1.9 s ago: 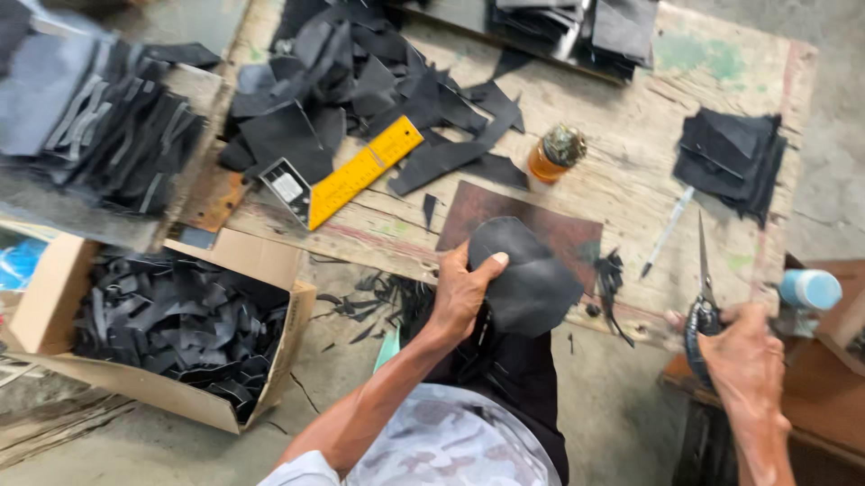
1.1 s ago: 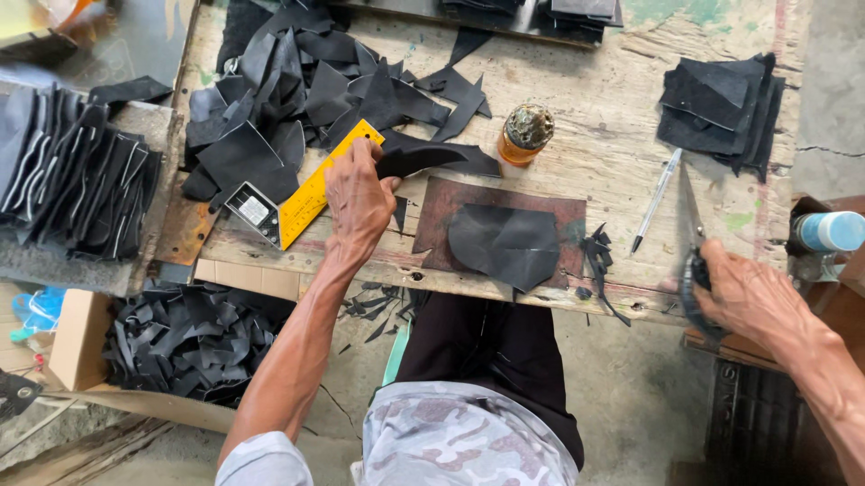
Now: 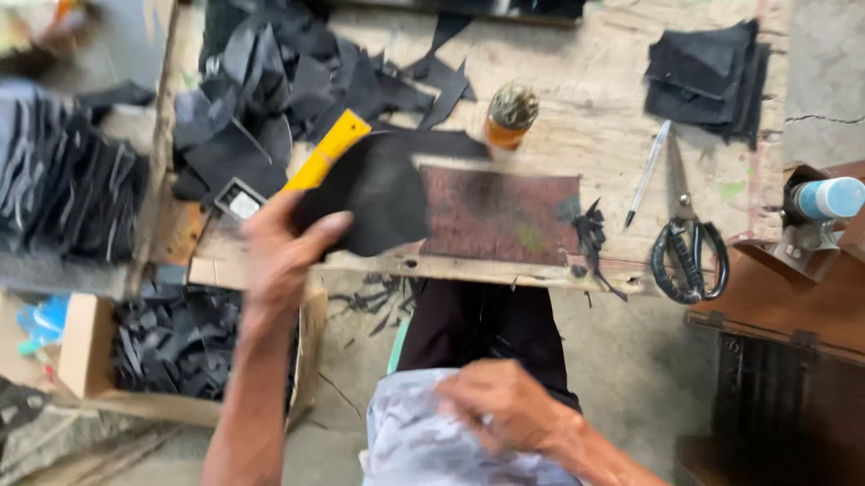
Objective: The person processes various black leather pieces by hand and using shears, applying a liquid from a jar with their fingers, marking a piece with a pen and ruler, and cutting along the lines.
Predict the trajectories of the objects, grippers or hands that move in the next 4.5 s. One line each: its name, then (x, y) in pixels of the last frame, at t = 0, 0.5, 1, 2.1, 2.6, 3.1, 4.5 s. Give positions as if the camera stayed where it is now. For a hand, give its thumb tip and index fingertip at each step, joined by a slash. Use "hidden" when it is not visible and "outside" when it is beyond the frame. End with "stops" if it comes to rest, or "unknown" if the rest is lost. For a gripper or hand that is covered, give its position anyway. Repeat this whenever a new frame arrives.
large rounded black leather piece: (376, 196) (513, 242) (502, 239) (497, 239) (498, 231) (494, 232) (492, 235)
curved pointed black leather strip: (331, 189) (386, 177) (437, 191) (438, 196) (497, 185) stops
left hand: (346, 223)/(336, 200) (367, 192)/(368, 184) (419, 199)/(419, 199) (414, 200)/(418, 204) (471, 178)/(469, 164) (468, 185)/(472, 171) (459, 195)/(460, 176)
right hand: (462, 394)/(449, 377) (529, 289)/(544, 213) (512, 289)/(537, 199) (527, 285)/(526, 256) (501, 260)/(504, 224) (499, 263)/(503, 217) (500, 261)/(498, 210)

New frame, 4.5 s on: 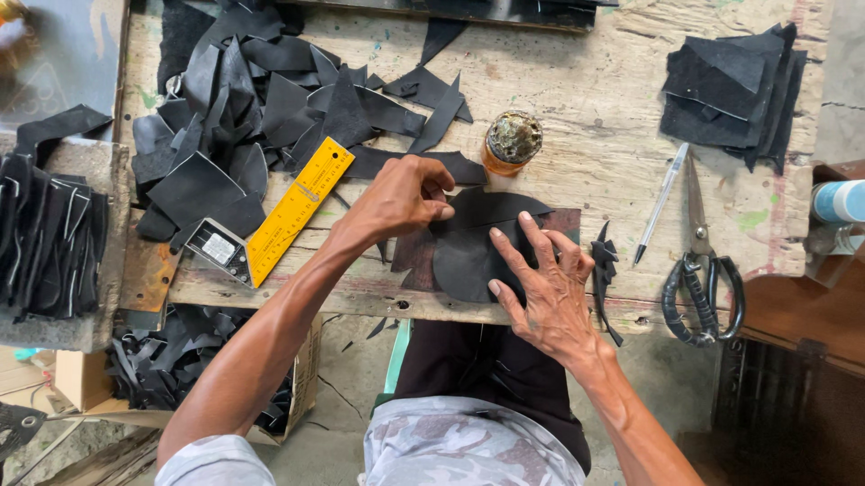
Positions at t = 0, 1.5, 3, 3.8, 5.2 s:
glass jar of amber glue: (510, 149) (510, 149) (510, 149) (510, 149) (532, 146)
glue-crusted jar lid: (515, 135) (515, 135) (515, 135) (515, 135) (534, 131)
left hand: (450, 212)/(452, 185) (452, 217)/(457, 185) (441, 216)/(437, 199) (455, 228)/(433, 203) (521, 155)/(547, 102)
right hand: (496, 290)/(495, 236) (493, 282)/(489, 232) (497, 280)/(485, 228) (479, 297)/(497, 234) (512, 178)/(570, 85)

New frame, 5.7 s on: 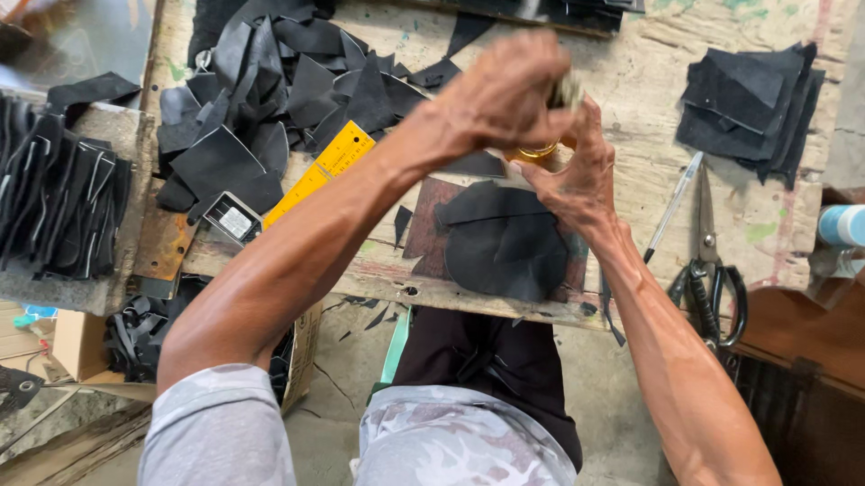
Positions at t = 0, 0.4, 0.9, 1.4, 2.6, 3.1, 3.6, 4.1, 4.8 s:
curved pointed black leather strip: (493, 204) (493, 204) (493, 204) (493, 204) (502, 195) (451, 300) (479, 330) stops
glue-crusted jar lid: (561, 92) (463, 76) (448, 74) stops
left hand: (559, 108)/(544, 93) (454, 104)/(472, 29) (401, 186)/(396, 159) (451, 209)/(436, 166) (487, 201)/(474, 176) (443, 327)/(459, 261) (465, 364)/(486, 287) (471, 372)/(491, 292) (475, 366)/(493, 288)
right hand: (514, 158)/(566, 84) (531, 180)/(540, 109) (545, 132)/(547, 92) (576, 158)/(533, 131) (606, 157)/(567, 151) (546, 269)/(543, 248) (502, 320)/(515, 278) (505, 325)/(514, 278) (515, 323)/(512, 287)

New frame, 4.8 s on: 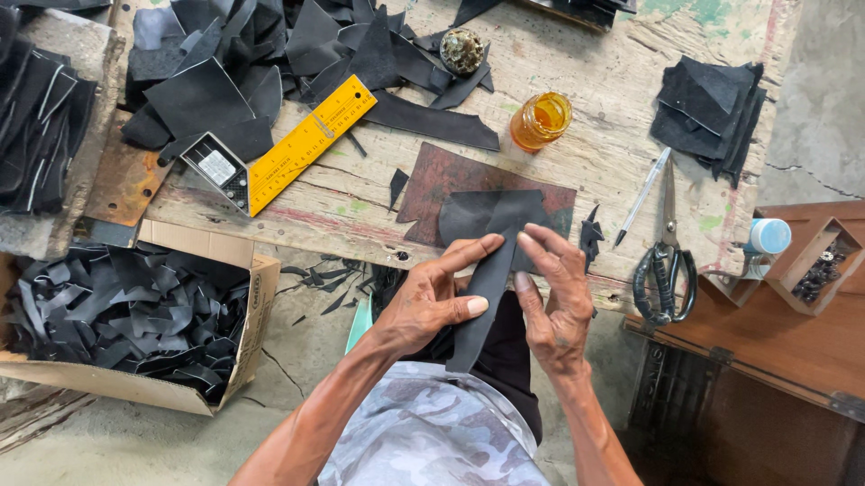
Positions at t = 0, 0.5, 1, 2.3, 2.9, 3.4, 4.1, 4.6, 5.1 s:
curved pointed black leather strip: (485, 285) (485, 291) (486, 277) (482, 263) (479, 251) (432, 254) (437, 233) (458, 233) (457, 227)
left hand: (487, 310)/(500, 242) (488, 316)/(504, 246) (490, 297)/(499, 228) (489, 275)/(482, 204) (485, 262)/(472, 195) (440, 270)/(434, 222) (442, 280)/(440, 211) (465, 295)/(461, 205) (466, 291)/(457, 197)
right hand: (517, 277)/(520, 240) (529, 268)/(532, 226) (516, 282)/(514, 245) (507, 302)/(504, 254) (585, 265)/(550, 259) (581, 164)/(545, 123) (593, 175)/(571, 167) (485, 269)/(485, 230) (483, 288)/(481, 257)

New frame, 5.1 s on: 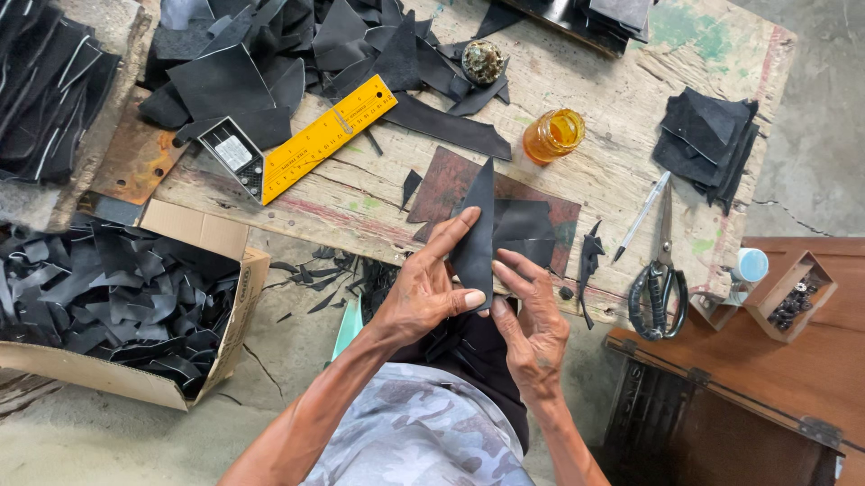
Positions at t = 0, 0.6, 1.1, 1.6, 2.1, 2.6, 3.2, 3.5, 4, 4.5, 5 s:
large rounded black leather piece: (511, 234) (511, 234) (511, 234) (511, 234) (511, 234) (511, 234) (511, 234) (515, 263) (493, 275) (489, 306) (500, 303)
curved pointed black leather strip: (474, 239) (467, 227) (470, 228) (438, 210) (508, 155) (638, 129) (616, 112) stops
glass jar of amber glue: (553, 136) (553, 136) (553, 136) (553, 136) (558, 142) (535, 136) stops
left hand: (483, 300)/(475, 211) (483, 287)/(463, 196) (488, 289)/(467, 199) (434, 241)/(440, 188) (496, 186)/(508, 145) (644, 120)/(640, 119) (505, 251)/(477, 204) (500, 268)/(490, 222) (485, 257)/(480, 234) (494, 292)/(494, 254) (511, 308)/(510, 261)
right hand: (495, 300)/(495, 269) (500, 304)/(492, 284) (496, 315)/(493, 271) (575, 237)/(634, 188) (541, 160)/(621, 90) (633, 257)/(666, 234) (615, 229)/(631, 201) (562, 190)/(546, 150) (547, 169)/(535, 139) (577, 190)/(559, 149) (570, 269)/(568, 244)

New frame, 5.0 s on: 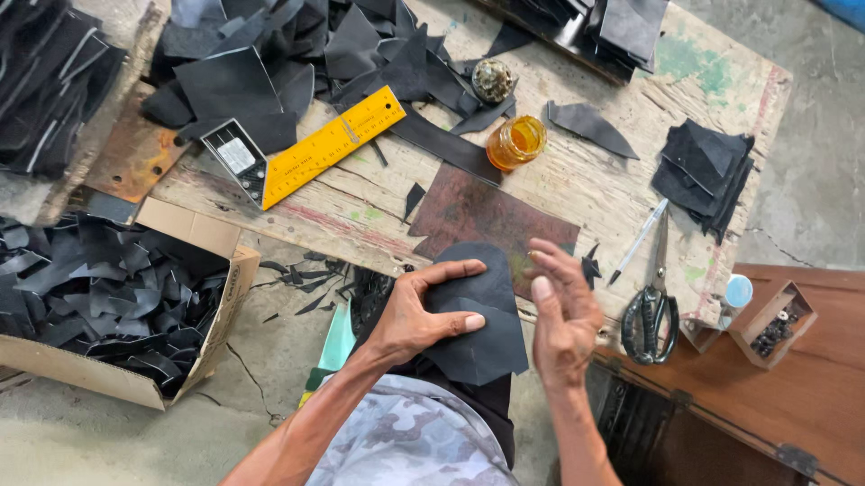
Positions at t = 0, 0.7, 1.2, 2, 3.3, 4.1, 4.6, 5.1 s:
large rounded black leather piece: (470, 313) (475, 320) (471, 311) (466, 294) (455, 273) (449, 268) (438, 251) (501, 257)
left hand: (477, 320)/(479, 271) (482, 332)/(489, 276) (481, 323)/(487, 268) (474, 305)/(474, 249) (465, 285)/(455, 229) (460, 280)/(447, 223) (450, 255)/(434, 209) (522, 261)/(526, 231)
right hand: (538, 282)/(537, 257) (529, 298)/(529, 264) (531, 311)/(524, 282) (531, 324)/(521, 298) (509, 336)/(516, 308) (515, 337)/(520, 320) (556, 341)/(553, 318) (653, 122)/(671, 84)

